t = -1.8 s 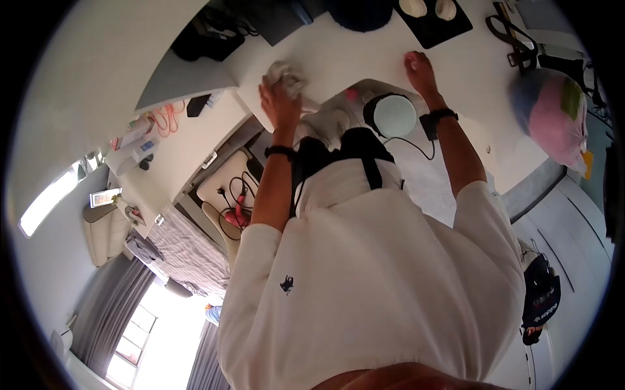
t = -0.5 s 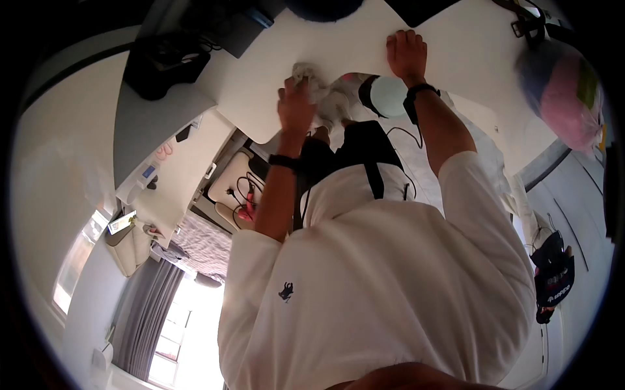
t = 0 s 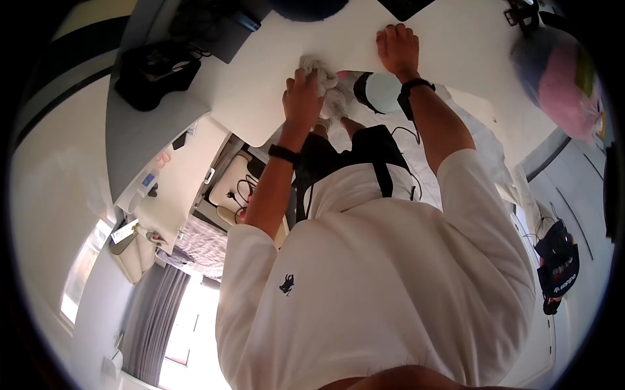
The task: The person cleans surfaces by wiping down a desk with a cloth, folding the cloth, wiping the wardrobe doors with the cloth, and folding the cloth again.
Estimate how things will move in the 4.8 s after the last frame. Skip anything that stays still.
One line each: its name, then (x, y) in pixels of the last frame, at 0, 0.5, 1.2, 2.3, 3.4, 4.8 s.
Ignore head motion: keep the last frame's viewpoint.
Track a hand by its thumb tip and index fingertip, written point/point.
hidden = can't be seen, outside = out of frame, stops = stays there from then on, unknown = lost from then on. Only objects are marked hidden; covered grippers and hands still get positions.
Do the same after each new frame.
light grey cleaning cloth: (318, 73) (312, 90) (339, 45) (339, 51) (491, 91) (455, 53)
left hand: (318, 98)/(313, 76) (308, 111)/(308, 90) (348, 77)/(335, 47) (350, 75)/(332, 46) (490, 115)/(489, 87) (439, 66)/(417, 46)
right hand: (381, 35)/(389, 33) (382, 36)/(388, 34) (339, 95)/(352, 58) (348, 92)/(351, 74) (493, 124)/(492, 110) (494, 81)/(494, 60)

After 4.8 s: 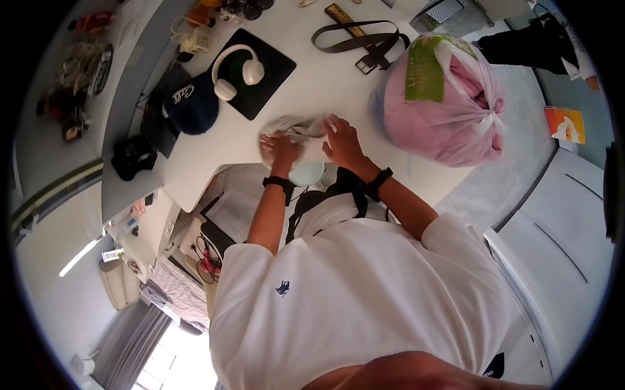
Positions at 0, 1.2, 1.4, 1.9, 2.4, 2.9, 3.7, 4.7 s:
light grey cleaning cloth: (293, 132) (307, 62) (304, 52) (294, 34) (290, 34) (314, 88) (327, 152) (288, 131)
right hand: (325, 145)/(319, 126) (298, 74)/(298, 63) (293, 63)/(295, 51) (289, 45)/(286, 21) (286, 40)/(279, 33) (316, 93)/(318, 89) (332, 156)/(334, 149) (294, 142)/(292, 129)

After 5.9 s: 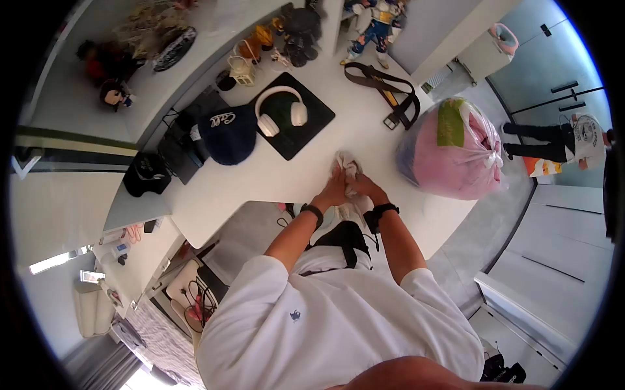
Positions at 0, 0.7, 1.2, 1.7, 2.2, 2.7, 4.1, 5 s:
light grey cleaning cloth: (346, 168) (273, 183) (353, 193) (320, 167) (347, 153) (347, 143) (352, 136) (314, 176)
left hand: (352, 202)/(345, 169) (259, 214)/(246, 182) (318, 210)/(319, 192) (297, 197)/(295, 183) (299, 194)/(295, 186) (299, 185)/(291, 165) (306, 168)/(302, 149) (293, 203)/(294, 183)
right hand: (345, 179)/(350, 177) (271, 207)/(263, 193) (367, 213)/(360, 201) (329, 192)/(317, 171) (341, 160)/(342, 142) (337, 148)/(350, 127) (342, 142)/(344, 132) (333, 202)/(329, 186)

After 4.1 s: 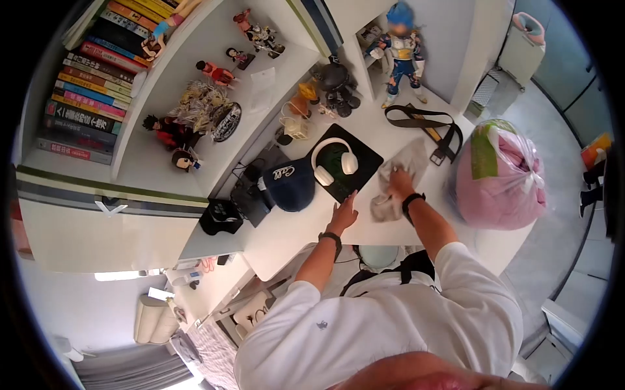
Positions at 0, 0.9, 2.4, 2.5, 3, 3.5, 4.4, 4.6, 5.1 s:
light grey cleaning cloth: (400, 177) (366, 219) (339, 228) (352, 228) (442, 252) (455, 250) (498, 265) (513, 247) (518, 232)
left hand: (358, 213)/(354, 195) (349, 244)/(349, 226) (335, 233)/(336, 226) (350, 238)/(350, 230) (436, 259)/(439, 248) (433, 250)/(439, 247) (462, 278)/(457, 271) (462, 275)/(454, 271) (459, 274)/(451, 272)
right hand: (391, 185)/(393, 175) (384, 242)/(380, 228) (351, 248)/(344, 236) (363, 250)/(361, 238) (446, 276)/(451, 265) (429, 270)/(446, 247) (497, 270)/(499, 261) (512, 253)/(514, 243) (510, 237)/(512, 229)

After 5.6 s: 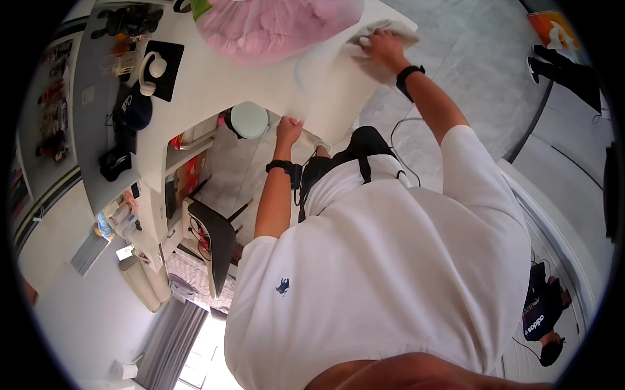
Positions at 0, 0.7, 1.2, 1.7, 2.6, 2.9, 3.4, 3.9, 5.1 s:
light grey cleaning cloth: (381, 49) (339, 87) (342, 96) (367, 58) (297, 116) (257, 95) (207, 96) (225, 80) (217, 83)
left hand: (303, 122)/(293, 123) (336, 121)/(328, 99) (341, 144)/(338, 122) (360, 96)/(360, 81) (268, 138)/(274, 128) (234, 123)/(234, 110) (206, 118)/(193, 98) (230, 91)/(222, 69) (223, 100)/(217, 79)
right hand: (361, 46)/(369, 41) (346, 100)/(331, 82) (360, 109)/(345, 92) (372, 60)/(369, 43) (292, 125)/(299, 97) (259, 100)/(252, 79) (212, 95)/(199, 88) (248, 96)/(235, 80) (222, 95)/(223, 74)

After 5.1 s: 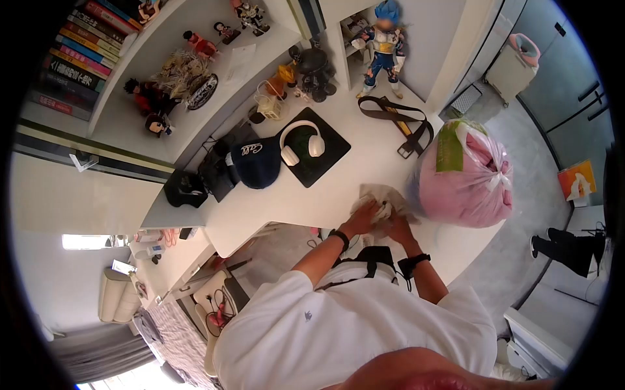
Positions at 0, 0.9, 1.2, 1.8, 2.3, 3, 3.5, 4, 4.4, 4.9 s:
light grey cleaning cloth: (379, 208) (292, 208) (304, 216) (366, 207) (320, 210) (375, 229) (329, 206) (252, 199) (277, 208) (288, 188)
left hand: (375, 225)/(378, 204) (288, 231)/(286, 224) (298, 228)/(294, 215) (338, 220)/(346, 209) (303, 225)/(309, 213) (375, 236)/(383, 207) (324, 217)/(316, 199) (256, 204)/(236, 194) (284, 219)/(270, 207) (294, 191)/(285, 192)
right hand: (382, 222)/(388, 204) (311, 212)/(304, 206) (322, 218)/(315, 214) (358, 230)/(369, 211) (332, 225)/(330, 212) (377, 228)/(376, 218) (373, 199)/(375, 190) (378, 212)/(383, 193) (349, 189)/(358, 174) (322, 171)/(332, 164)

